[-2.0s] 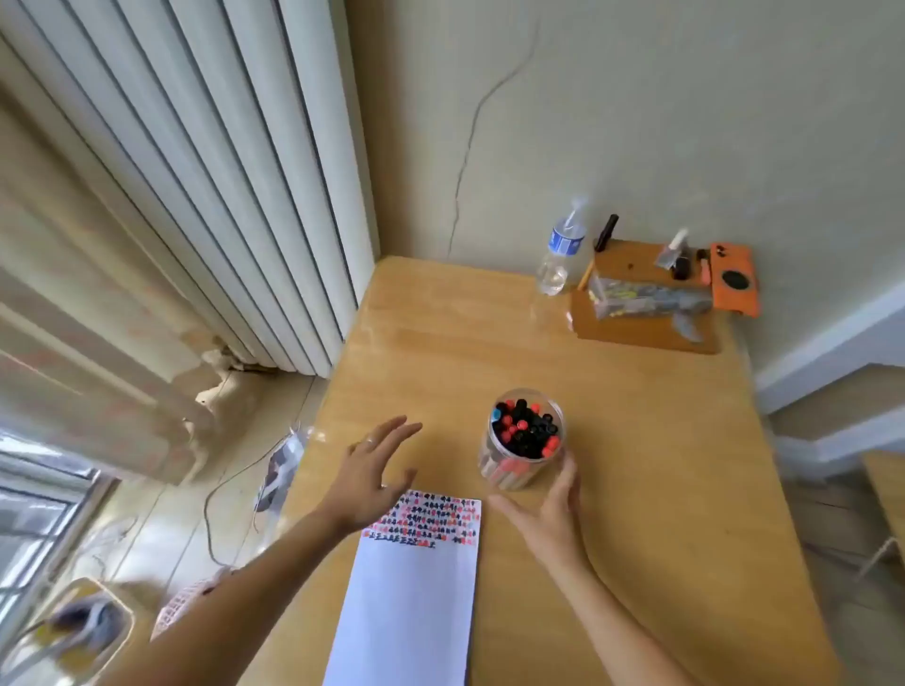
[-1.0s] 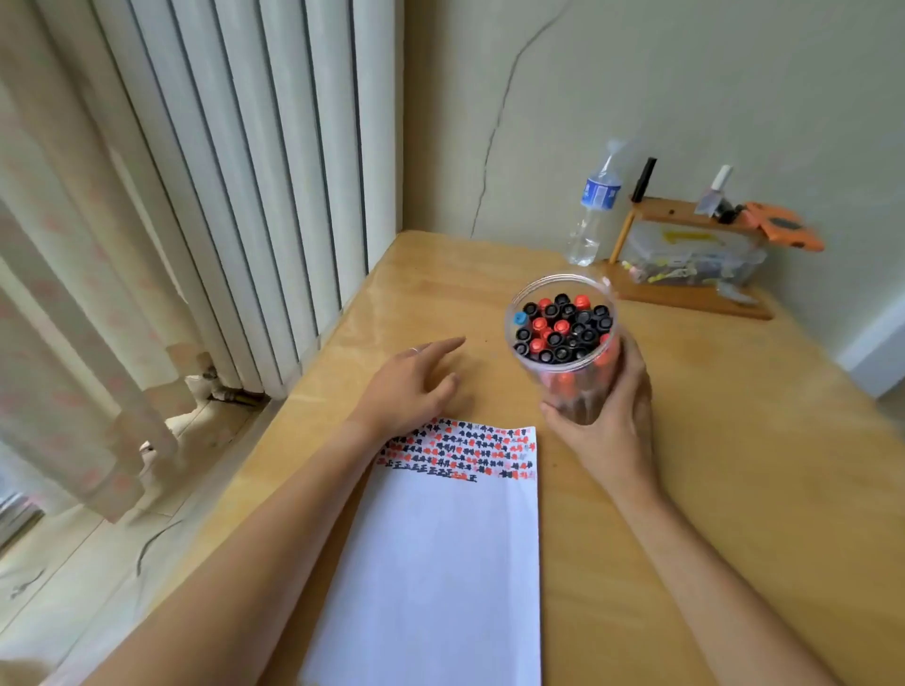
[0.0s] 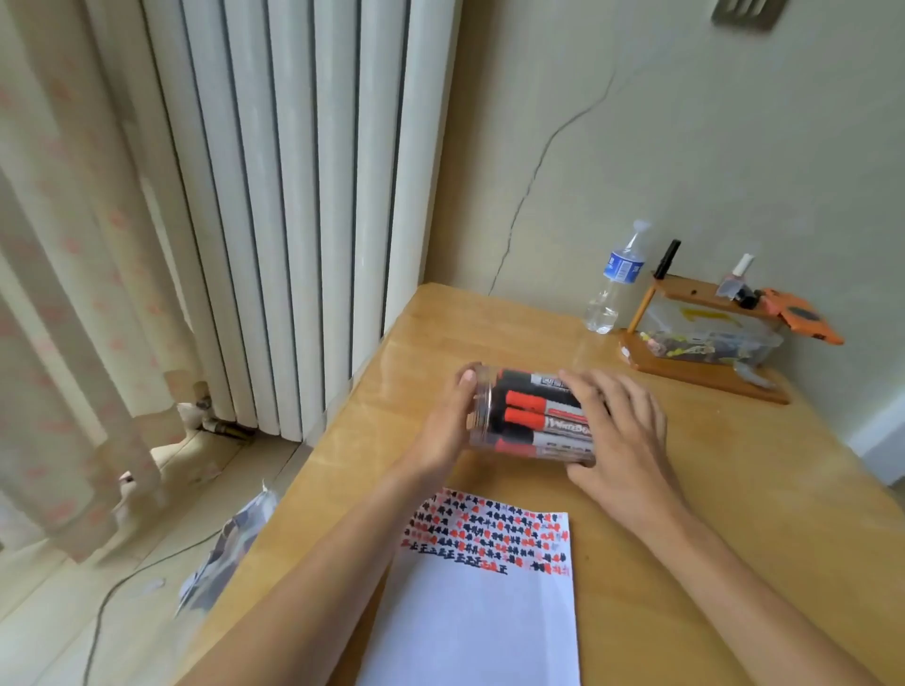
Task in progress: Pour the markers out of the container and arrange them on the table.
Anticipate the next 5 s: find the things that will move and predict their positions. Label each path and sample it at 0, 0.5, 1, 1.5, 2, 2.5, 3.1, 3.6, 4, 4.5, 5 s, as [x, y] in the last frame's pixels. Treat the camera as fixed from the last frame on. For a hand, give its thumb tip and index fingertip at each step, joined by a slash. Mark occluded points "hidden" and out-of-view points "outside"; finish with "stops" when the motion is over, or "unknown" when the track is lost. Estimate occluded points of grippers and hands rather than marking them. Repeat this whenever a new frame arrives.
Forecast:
clear plastic jar: [549, 417] [537, 413] [546, 415] [538, 432] [545, 420] [554, 418] [551, 415] [546, 410] [552, 417] [558, 422] [564, 431]
bunch of red, black and blue markers: [540, 417] [529, 414] [538, 415] [524, 432] [525, 421] [531, 419] [525, 415] [519, 413] [522, 419] [506, 419] [505, 423]
left hand: [470, 368]/[500, 380] [453, 372]/[480, 367] [462, 372]/[483, 366] [464, 387]/[491, 383] [463, 378]/[490, 373] [468, 380]/[491, 376] [464, 376]/[493, 380] [457, 376]/[485, 392] [468, 375]/[479, 401] [453, 368]/[472, 398] [482, 379]/[484, 402]
right hand: [580, 468]/[565, 374] [593, 458]/[554, 372] [593, 466]/[565, 375] [523, 488]/[537, 374] [558, 476]/[529, 380] [561, 474]/[543, 377] [565, 452]/[546, 370] [563, 447]/[536, 364] [553, 460]/[542, 369] [551, 469]/[553, 377] [545, 475]/[560, 383]

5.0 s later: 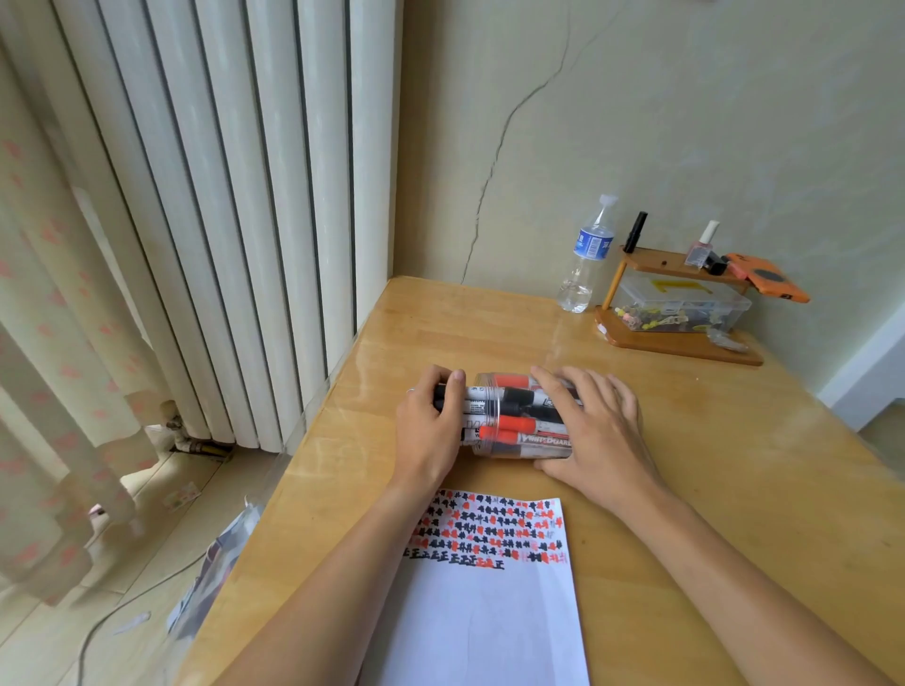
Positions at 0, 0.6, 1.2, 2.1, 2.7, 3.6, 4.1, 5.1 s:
clear plastic jar: [549, 416] [580, 417] [580, 417] [600, 409] [584, 404] [551, 382] [557, 399] [594, 412]
bunch of red, black and blue markers: [488, 414] [460, 414] [465, 411] [470, 420] [447, 415] [457, 412] [466, 412] [460, 418]
left hand: [460, 371]/[464, 395] [419, 369]/[427, 382] [455, 382]/[457, 378] [475, 398]/[470, 392] [492, 377]/[497, 355] [449, 365]/[473, 362] [457, 368]/[461, 390] [426, 375]/[422, 387]
right hand: [533, 463]/[540, 367] [558, 460]/[568, 362] [557, 463]/[570, 364] [578, 457]/[600, 362] [578, 451]/[575, 352] [582, 412]/[530, 340] [566, 443]/[547, 353] [586, 464]/[586, 369]

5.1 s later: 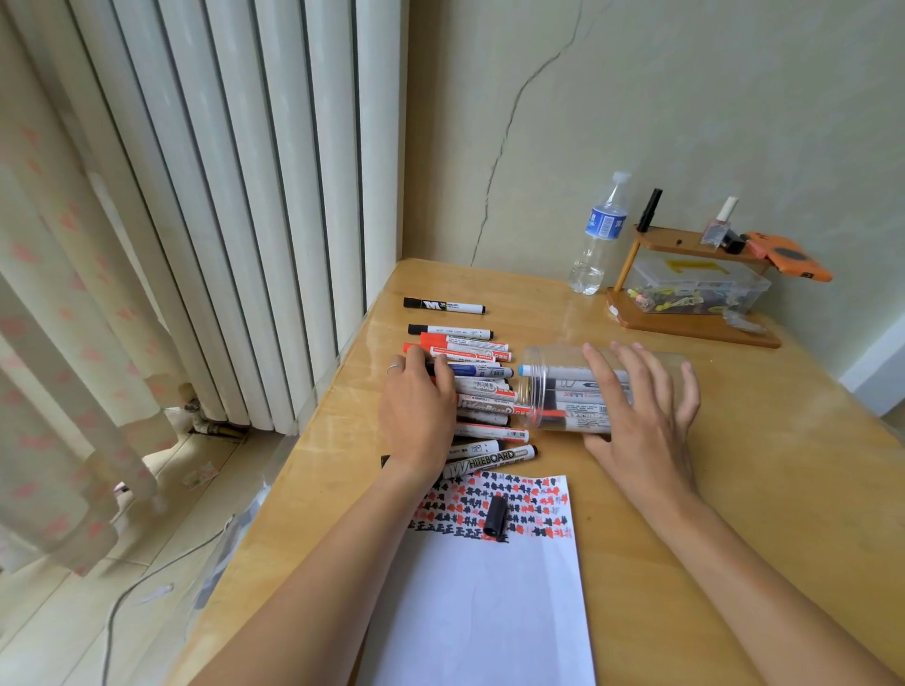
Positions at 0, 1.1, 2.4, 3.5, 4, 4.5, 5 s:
clear plastic jar: [602, 390] [606, 369] [568, 347] [554, 344] [557, 328] [574, 337] [594, 345]
left hand: [433, 353]/[430, 365] [431, 363]/[437, 367] [476, 350]/[476, 326] [461, 343]/[471, 347] [458, 344]/[472, 353] [483, 385]/[497, 363] [482, 399]/[477, 374]
right hand: [593, 444]/[595, 347] [592, 417]/[600, 321] [589, 376]/[546, 304] [571, 377]/[532, 301] [588, 342]/[531, 287] [596, 361]/[545, 288] [611, 378]/[570, 301]

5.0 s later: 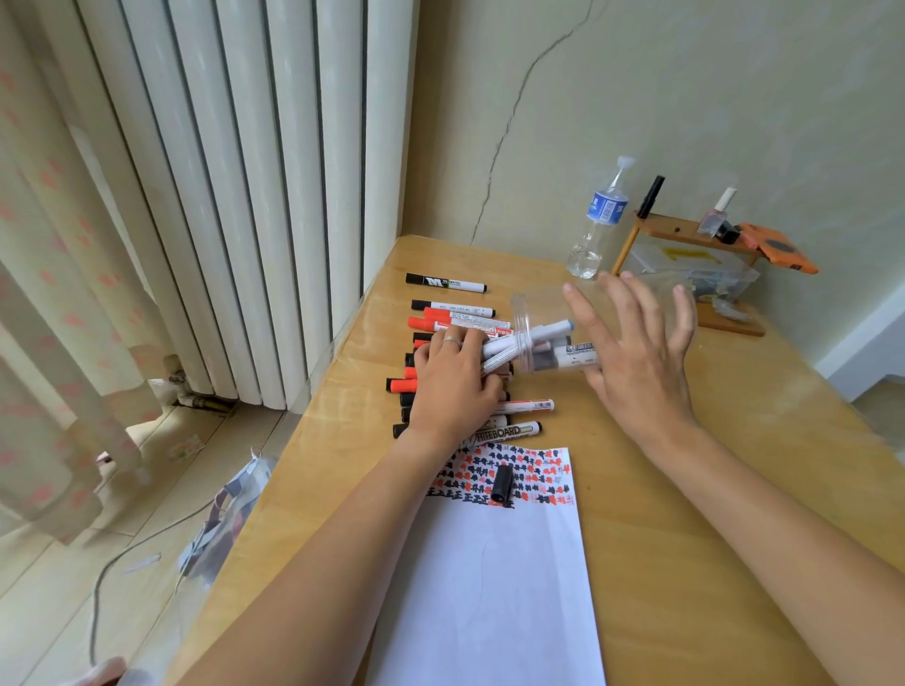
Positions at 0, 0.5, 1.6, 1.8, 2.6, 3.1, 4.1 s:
clear plastic jar: [601, 324] [638, 332] [576, 329] [574, 336] [613, 350] [673, 360] [677, 359]
bunch of red, black and blue markers: [481, 361] [484, 363] [460, 371] [460, 371] [489, 370] stops
left hand: [489, 374]/[484, 349] [526, 380]/[511, 345] [530, 382]/[530, 346] [527, 383]/[534, 342] [482, 357]/[485, 348] [476, 361]/[483, 351] [395, 326]/[419, 320]
right hand: [614, 357]/[581, 280] [651, 367]/[616, 291] [604, 339]/[553, 296] [592, 347]/[554, 304] [584, 390]/[652, 319] [627, 366]/[712, 358] [484, 453]/[478, 428]

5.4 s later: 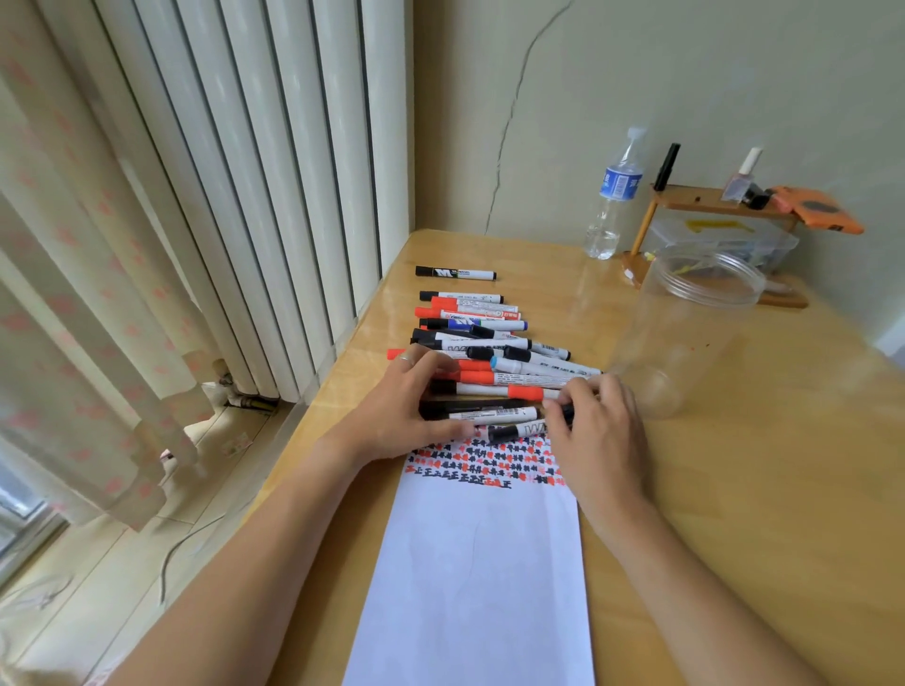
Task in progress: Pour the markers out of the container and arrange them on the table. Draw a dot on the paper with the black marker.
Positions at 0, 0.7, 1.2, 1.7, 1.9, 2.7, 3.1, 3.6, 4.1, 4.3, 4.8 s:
white paper with red and black marks: [475, 559] [466, 560] [449, 557] [441, 566] [441, 566] [441, 566] [441, 566] [443, 580] [495, 582] stops
black whiteboard marker: [530, 429] [515, 435] [508, 416] [507, 422] [505, 424] [518, 402] [511, 379] [549, 387] [562, 405] [567, 379] [612, 436]
black marker cap: [503, 434] [491, 443] [475, 411] [465, 420] [461, 424] [443, 441] [476, 440] [483, 449] [490, 458] stops
left hand: [473, 421]/[460, 370] [460, 412]/[452, 379] [454, 408]/[461, 385] [486, 409]/[475, 420] [481, 408]/[471, 422] [484, 436]/[479, 442] [489, 451]/[491, 437] [508, 511]/[530, 458] [515, 478]/[520, 437] [503, 476]/[514, 436] [512, 488]/[516, 434]
right hand: [558, 402]/[572, 412] [542, 426]/[533, 424] [521, 424]/[523, 415] [497, 422]/[505, 421] [498, 425]/[509, 430] [527, 415]/[523, 404] [534, 418]/[510, 386] [553, 394]/[534, 383] [578, 393]/[546, 365] [549, 397]/[543, 365] [560, 421]/[563, 425]

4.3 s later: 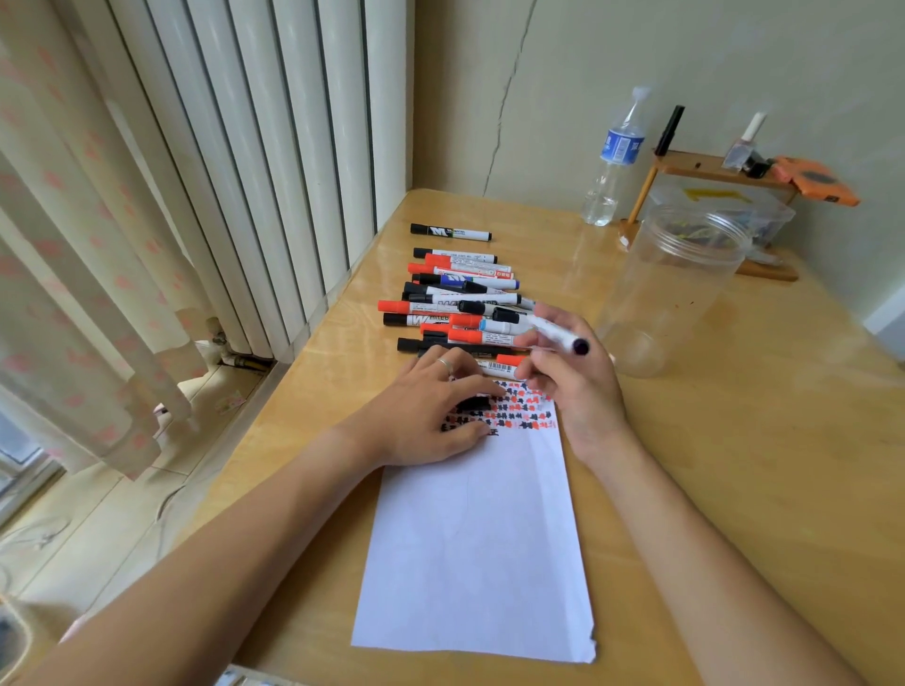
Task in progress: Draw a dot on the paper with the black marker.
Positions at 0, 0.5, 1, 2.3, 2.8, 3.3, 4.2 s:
black whiteboard marker: [554, 332] [595, 388] [574, 404] [574, 400] [575, 400] [571, 401] [548, 394]
left hand: [487, 422]/[500, 386] [495, 433]/[502, 384] [492, 410]/[501, 388] [495, 414]/[501, 386] [494, 413]/[498, 386] [480, 408]/[484, 395] [480, 396]/[489, 381]
right hand: [536, 348]/[531, 316] [545, 372]/[548, 376] [522, 413]/[542, 416] [524, 414]/[540, 418] [524, 412]/[540, 417] [522, 412]/[538, 418] [543, 370]/[520, 371]

